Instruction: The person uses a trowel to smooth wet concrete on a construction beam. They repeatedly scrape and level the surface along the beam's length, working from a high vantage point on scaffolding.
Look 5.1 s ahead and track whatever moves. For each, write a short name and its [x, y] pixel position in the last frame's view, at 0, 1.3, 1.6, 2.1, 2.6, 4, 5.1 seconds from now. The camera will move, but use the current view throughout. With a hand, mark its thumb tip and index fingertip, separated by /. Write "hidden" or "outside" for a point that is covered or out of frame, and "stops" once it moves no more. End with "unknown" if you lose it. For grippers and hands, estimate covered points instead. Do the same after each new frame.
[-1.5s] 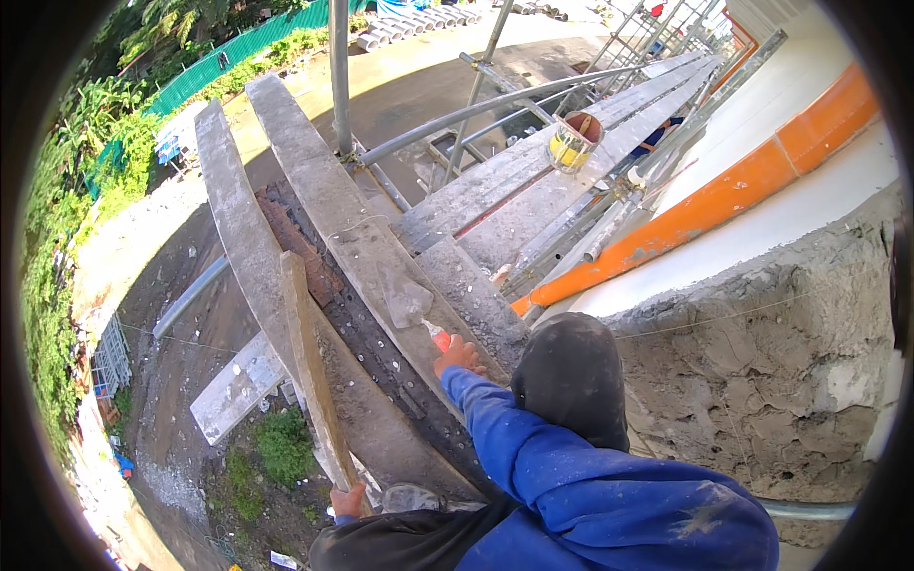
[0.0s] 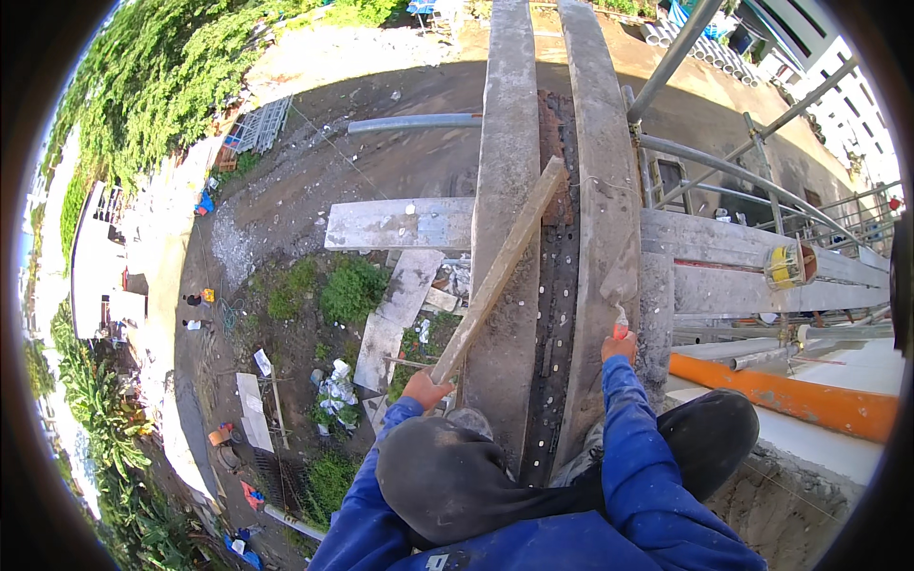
trowel with orange handle: [618, 304] [501, 374] [603, 195] [646, 175] [622, 187] [436, 337] [455, 322]
long wooden straightedge: [464, 340] [464, 379] [477, 365] [476, 365] [475, 358] [436, 377] [439, 382]
left hand: [452, 387]/[441, 374] [477, 395]/[444, 368] [474, 395]/[446, 363] [468, 396]/[443, 363] [461, 398]/[441, 365] [439, 403]/[429, 395] [441, 403]/[432, 390]
right hand: [610, 337]/[624, 334] [543, 406]/[561, 390] [610, 254]/[630, 253] [647, 219]/[658, 233] [623, 248]/[632, 241] [487, 379]/[504, 355] [487, 375]/[512, 362]

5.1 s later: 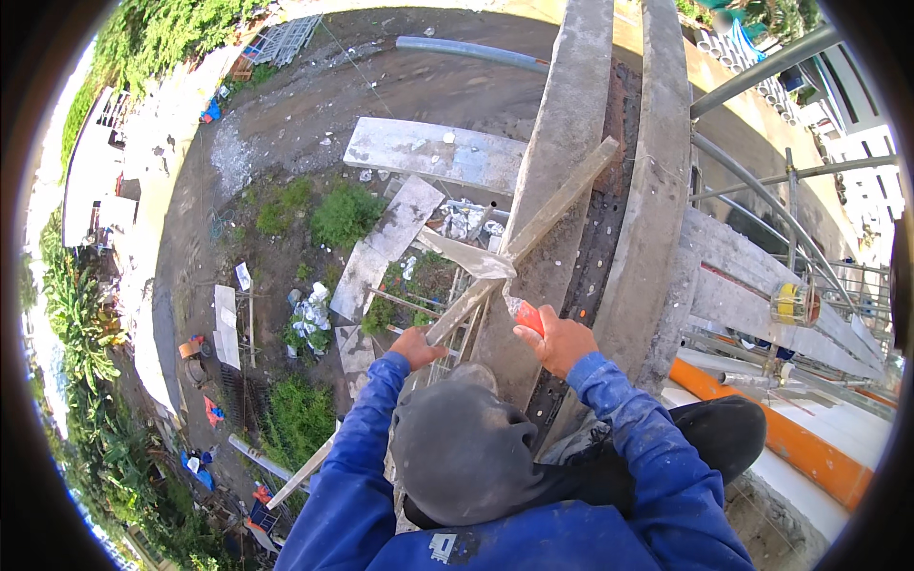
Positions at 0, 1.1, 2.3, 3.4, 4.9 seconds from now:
trowel with orange handle: [488, 267] [479, 284] [465, 298] [451, 310] [498, 273]
long wooden straightedge: [444, 327] [442, 334] [437, 333] [434, 335] [469, 306]
left hand: [444, 351]/[435, 334] [446, 355]/[438, 340] [444, 352]/[435, 336] [446, 350]/[439, 325] [477, 322]/[465, 312]
right hand: [516, 332]/[541, 322] [512, 347]/[537, 339] [497, 355]/[522, 346] [492, 364]/[515, 358] [533, 329]/[559, 322]

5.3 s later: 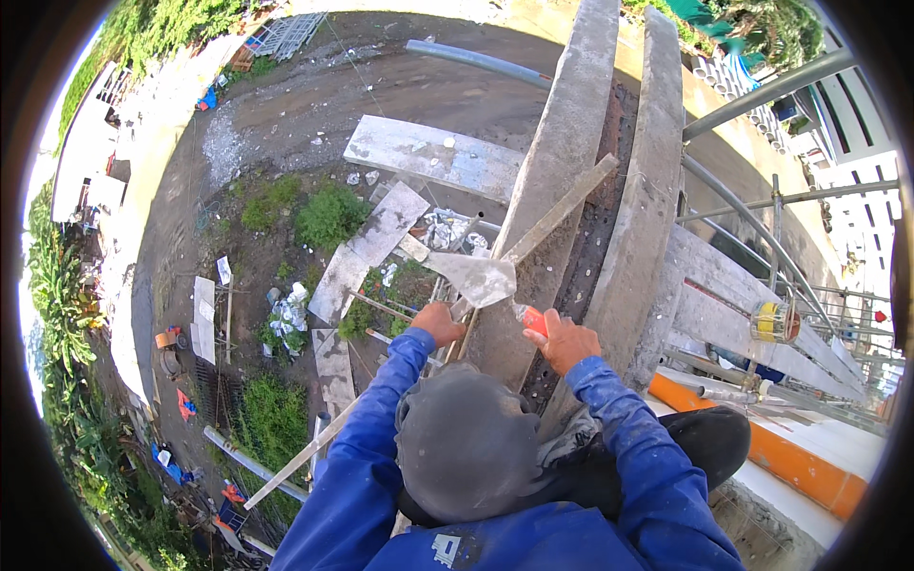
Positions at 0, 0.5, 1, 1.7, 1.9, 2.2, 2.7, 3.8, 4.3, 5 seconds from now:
trowel with orange handle: [488, 281] [494, 287] [494, 260] [487, 272] [483, 271] [480, 275] [493, 269] [486, 280] [495, 273] [489, 269]
long wooden straightedge: [460, 310] [457, 311] [451, 313] [449, 317] [447, 319] [448, 320] [451, 320] [433, 335] stops
left hand: [463, 326]/[445, 321] [454, 334]/[437, 328] [451, 336]/[431, 330] [449, 340]/[431, 330] [451, 340]/[432, 332] [450, 339]/[431, 336] [454, 340]/[433, 337] [436, 351]/[415, 349] [438, 353]/[423, 347] [434, 355]/[422, 345]
right hand: [528, 334]/[554, 325] [522, 351]/[546, 347] [521, 327]/[546, 325] [515, 336]/[539, 332] [515, 333]/[539, 331] [513, 335]/[535, 333] [517, 333]/[539, 334] [512, 346]/[534, 334] [514, 342]/[538, 332] [516, 339]/[540, 332]

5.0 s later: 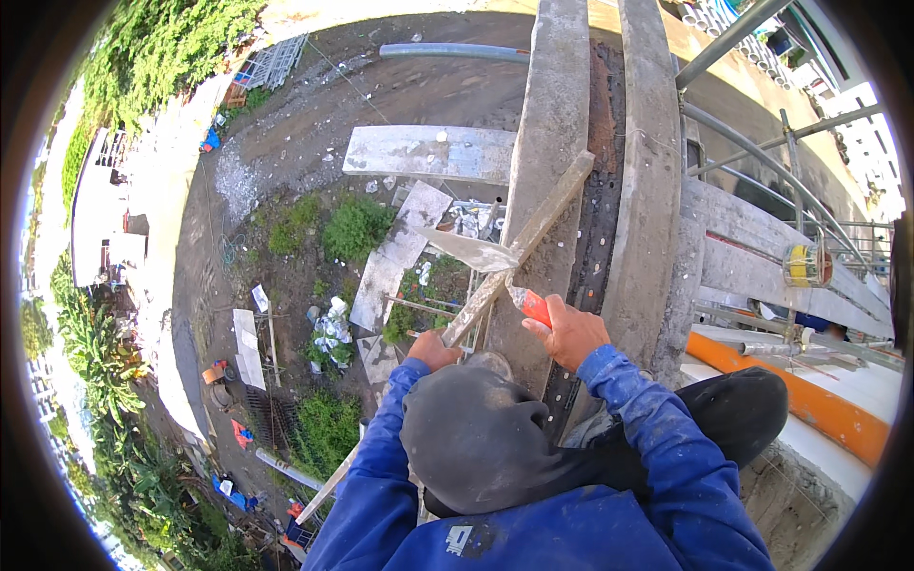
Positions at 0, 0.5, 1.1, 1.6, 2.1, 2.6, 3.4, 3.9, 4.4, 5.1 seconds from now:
trowel with orange handle: [491, 258] [495, 272] [491, 280] [484, 285] [489, 273] [496, 253] [555, 205] [504, 223] [532, 224] [508, 229]
long wooden straightedge: [456, 333] [456, 335] [455, 334] [445, 340] [449, 344] [443, 350] [443, 352] [421, 369] stops
left hand: [458, 351]/[447, 342] [460, 352]/[447, 343] [461, 350]/[449, 340] [449, 359]/[440, 349] [451, 362]/[444, 348] [446, 372]/[435, 354] [444, 369]/[432, 348] [404, 385]/[410, 373] stops
right hand: [529, 325]/[555, 313] [529, 330]/[555, 320] [528, 336]/[554, 325] [535, 329]/[562, 318] [533, 330]/[560, 317] [537, 309]/[566, 300] [571, 270]/[596, 266] [536, 292]/[563, 283] [555, 282]/[582, 282] [540, 293]/[568, 291]

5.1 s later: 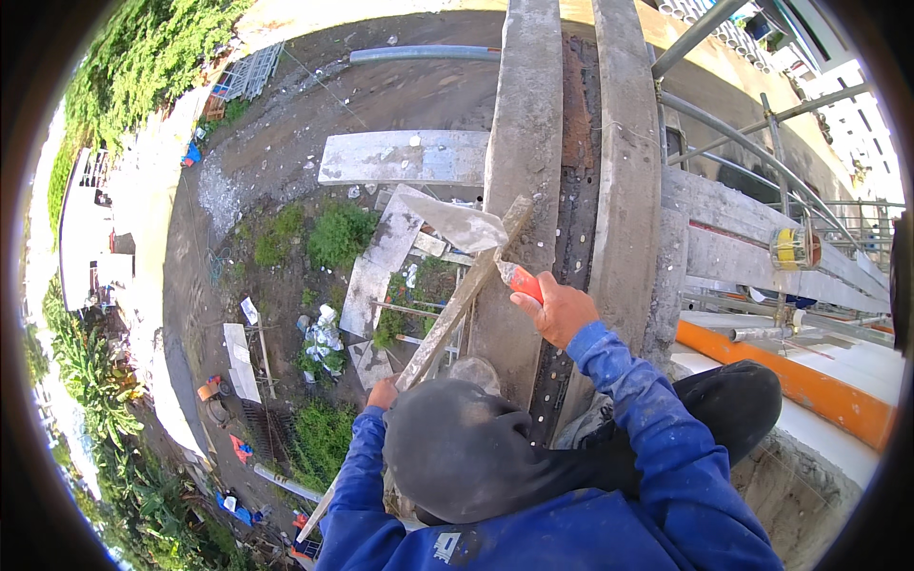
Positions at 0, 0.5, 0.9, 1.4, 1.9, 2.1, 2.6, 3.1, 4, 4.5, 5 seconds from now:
trowel with orange handle: [481, 231] [505, 219] [464, 260] [460, 319] [445, 327] [484, 232] [471, 250] [490, 253] [494, 242] [421, 323] [469, 273]
right hand: [518, 295]/[547, 290] [527, 288]/[555, 285] [509, 313]/[536, 305] [519, 343]/[546, 331] [501, 361]/[527, 346] [517, 291]/[546, 285] [506, 317]/[536, 309] [522, 317]/[548, 309] [520, 303]/[543, 298] [481, 369]/[504, 348] [504, 328]/[532, 316]

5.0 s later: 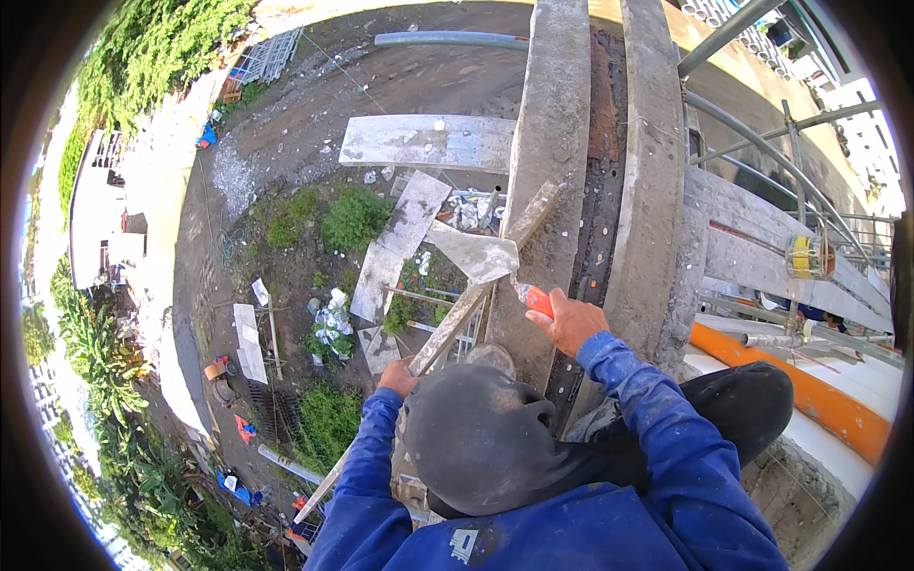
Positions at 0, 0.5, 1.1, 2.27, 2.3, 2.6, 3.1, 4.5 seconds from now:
trowel with orange handle: [491, 260] [460, 281] [469, 264] [446, 304] [458, 293] [448, 289] [495, 241] [544, 214]
left hand: [426, 373]/[417, 358] [423, 378]/[416, 360] [423, 376]/[417, 358] [425, 379]/[412, 363] [424, 379]/[411, 363] [423, 375]/[412, 359] [423, 373]/[416, 357] [443, 364]/[414, 337]
right hand: [525, 316]/[552, 306] [517, 321]/[544, 309] [521, 311]/[548, 303] [512, 328]/[539, 322] [514, 328]/[541, 322] [506, 328]/[534, 318] [522, 309]/[542, 309] [569, 272]/[593, 273]

